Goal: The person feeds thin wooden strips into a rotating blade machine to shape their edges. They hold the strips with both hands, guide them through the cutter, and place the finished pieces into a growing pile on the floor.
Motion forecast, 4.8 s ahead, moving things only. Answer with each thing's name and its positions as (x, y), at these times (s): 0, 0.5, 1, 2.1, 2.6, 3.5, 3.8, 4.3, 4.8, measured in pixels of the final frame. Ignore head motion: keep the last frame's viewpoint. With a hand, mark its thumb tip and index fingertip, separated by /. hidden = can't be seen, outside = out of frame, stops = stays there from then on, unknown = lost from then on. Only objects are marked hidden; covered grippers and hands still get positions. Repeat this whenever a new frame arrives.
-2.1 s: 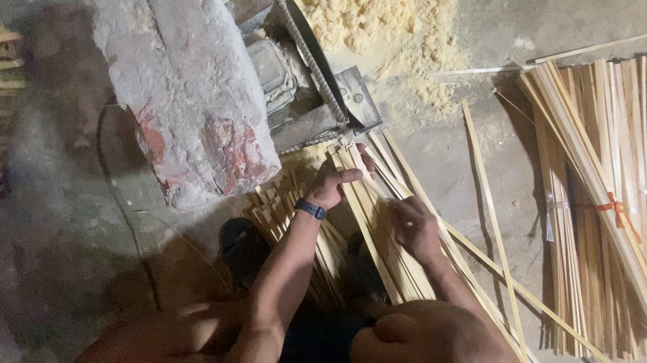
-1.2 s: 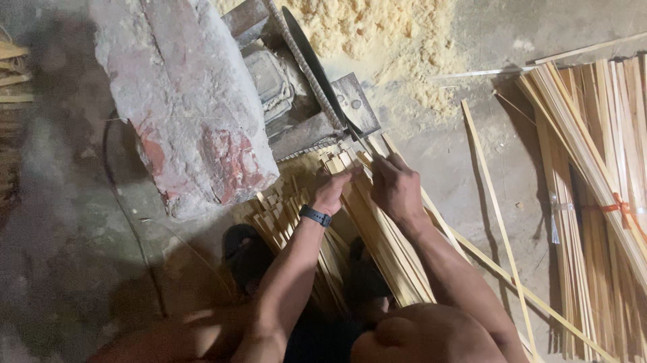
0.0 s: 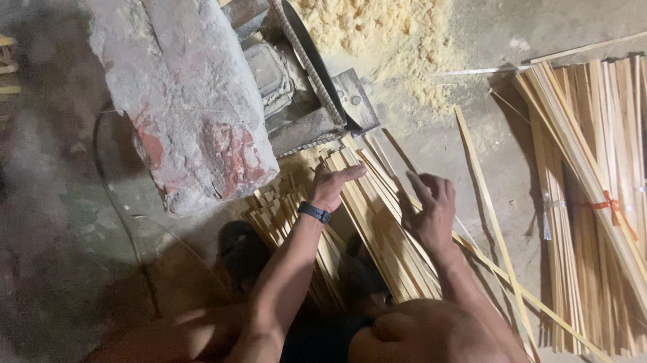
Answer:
left hand: (361, 173)/(356, 176) (358, 170)/(367, 165) (360, 169)/(364, 163) (363, 168)/(360, 167) (354, 166)/(359, 162) (358, 175)/(356, 166) (362, 172)/(360, 167) (347, 175)/(350, 170) (350, 169)/(356, 164)
right hand: (401, 191)/(404, 175) (384, 176)/(383, 169) (396, 184)/(395, 171) (393, 188)/(388, 184) (378, 168)/(379, 173) (394, 184)/(389, 170) (398, 201)/(397, 185) (374, 168)/(373, 159) (396, 190)/(399, 175)

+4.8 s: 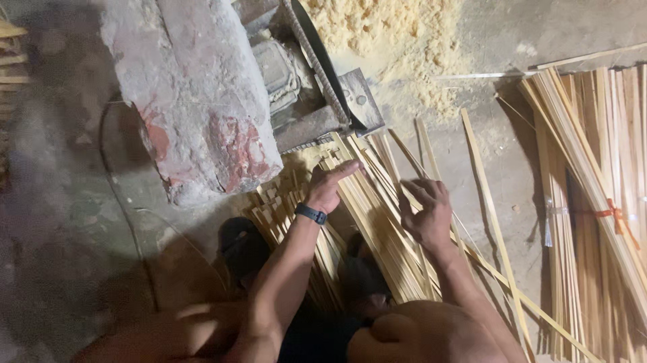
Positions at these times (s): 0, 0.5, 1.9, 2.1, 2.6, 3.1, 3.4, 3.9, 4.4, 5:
left hand: (353, 169)/(359, 164) (359, 178)/(363, 175) (364, 163)/(361, 168) (359, 172)/(361, 168) (360, 169)/(364, 163) (354, 170)/(356, 165) (349, 168)/(348, 164) (358, 165)/(362, 161) (353, 173)/(348, 175) (367, 167)/(364, 164)
right hand: (399, 191)/(402, 177) (385, 196)/(383, 183) (391, 194)/(382, 188) (387, 166)/(382, 170) (401, 185)/(400, 177) (389, 178)/(385, 171) (371, 155)/(369, 154) (405, 184)/(401, 174) (375, 161)/(371, 154) (387, 199)/(386, 183)

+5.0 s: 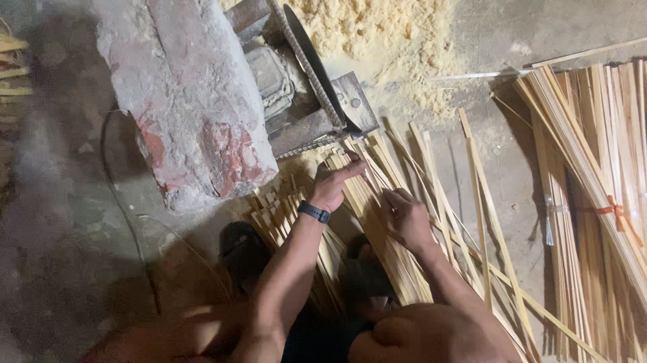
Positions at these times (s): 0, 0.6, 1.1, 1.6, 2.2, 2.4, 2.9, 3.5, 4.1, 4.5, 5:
thin wooden strip: (414, 228) (428, 216) hidden hidden hidden hidden hidden hidden hidden hidden hidden
thin wooden strip: hidden hidden (410, 226) (408, 208) hidden hidden hidden hidden hidden hidden hidden
thin wooden strip: hidden hidden hidden hidden (412, 226) (415, 212) (406, 212) hidden hidden hidden hidden
thin wooden strip: hidden hidden hidden hidden hidden hidden hidden (412, 229) (417, 215) hidden hidden
thin wooden strip: hidden hidden hidden hidden hidden hidden hidden hidden hidden (414, 224) (407, 210)
left hand: (363, 168)/(361, 165) (355, 175)/(360, 168) (354, 178)/(358, 174) (350, 175)/(348, 169) (360, 170)/(360, 166) (355, 172)/(312, 174) (352, 168)/(350, 169) (366, 169)/(359, 171) (354, 166)/(352, 165) (359, 168)/(350, 160) (364, 162)/(364, 157)
right hand: (384, 200)/(383, 184) (390, 176)/(383, 166) (390, 200)/(388, 192) (361, 163)/(365, 152) (382, 197)/(383, 192) (384, 171)/(379, 177) (371, 162)/(367, 166) (388, 194)/(387, 181) (381, 172)/(377, 157) (388, 187)/(385, 178) (374, 167)/(370, 161)

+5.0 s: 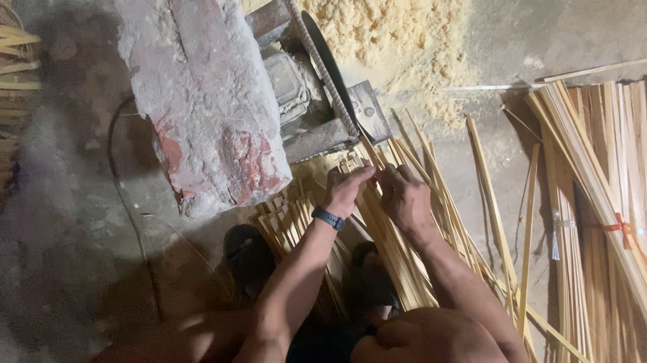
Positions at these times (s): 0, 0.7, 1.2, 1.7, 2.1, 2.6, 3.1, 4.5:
thin wooden strip: hidden hidden (418, 237) (422, 233) (417, 221) hidden hidden hidden
left hand: (374, 170)/(374, 165) (372, 188)/(366, 179) (362, 180)/(370, 176) (364, 174)/(365, 168) (354, 195)/(335, 184) (369, 188)/(362, 191) (364, 178)/(365, 174) (356, 189)/(328, 171)
right hand: (386, 177)/(382, 171) (412, 208)/(411, 193) (389, 203)/(390, 199) (397, 192)/(395, 192) (379, 168)/(377, 167) (399, 216)/(403, 200) (394, 204)/(391, 205) (382, 174)/(379, 166)

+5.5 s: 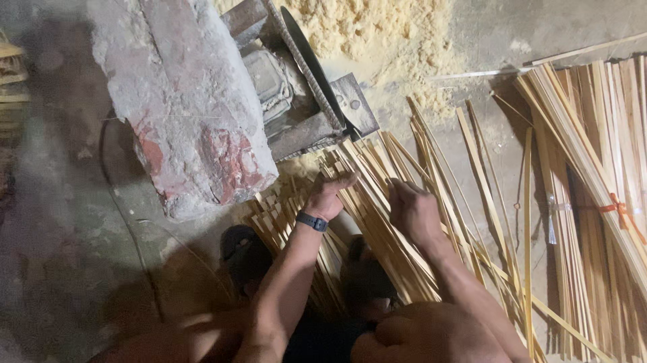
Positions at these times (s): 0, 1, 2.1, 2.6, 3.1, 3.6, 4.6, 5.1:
thin wooden strip: hidden hidden hidden hidden (409, 227) (408, 211) hidden hidden
left hand: (352, 177)/(353, 163) (363, 175)/(365, 170) (358, 171)/(357, 169) (358, 170)/(353, 173) (364, 171)/(363, 173) (350, 182)/(345, 179) (345, 186)/(320, 162) (359, 172)/(359, 176)
right hand: (395, 187)/(390, 185) (385, 178)/(381, 175) (390, 188)/(388, 180) (367, 168)/(364, 152) (387, 200)/(384, 193) (367, 161)/(362, 154) (364, 150)/(362, 149) (387, 204)/(386, 195)

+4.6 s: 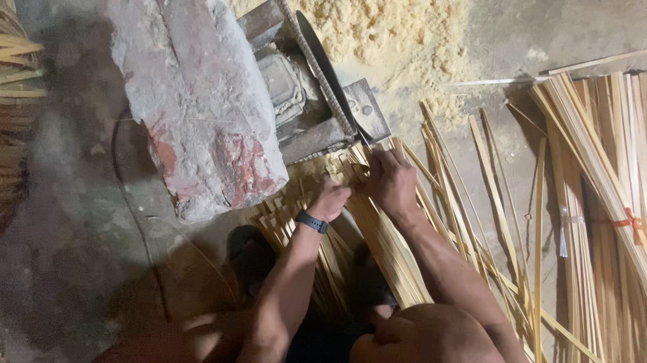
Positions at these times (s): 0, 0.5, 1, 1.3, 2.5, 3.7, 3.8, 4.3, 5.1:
thin wooden strip: hidden (413, 234) (416, 221) hidden hidden hidden hidden hidden hidden
left hand: (353, 190)/(328, 165) (367, 178)/(367, 181) (360, 188)/(332, 174) (369, 184)/(337, 179) (363, 187)/(356, 187) (362, 187)/(362, 176) (359, 194)/(359, 175) (370, 181)/(366, 178) (371, 175)/(365, 183)
right hand: (374, 157)/(372, 155) (395, 211)/(394, 202) (373, 171)/(374, 169) (411, 199)/(408, 188) (392, 192)/(392, 183) (391, 191)/(388, 180) (386, 181)/(379, 178) (408, 203)/(412, 186) (397, 206)/(393, 203)

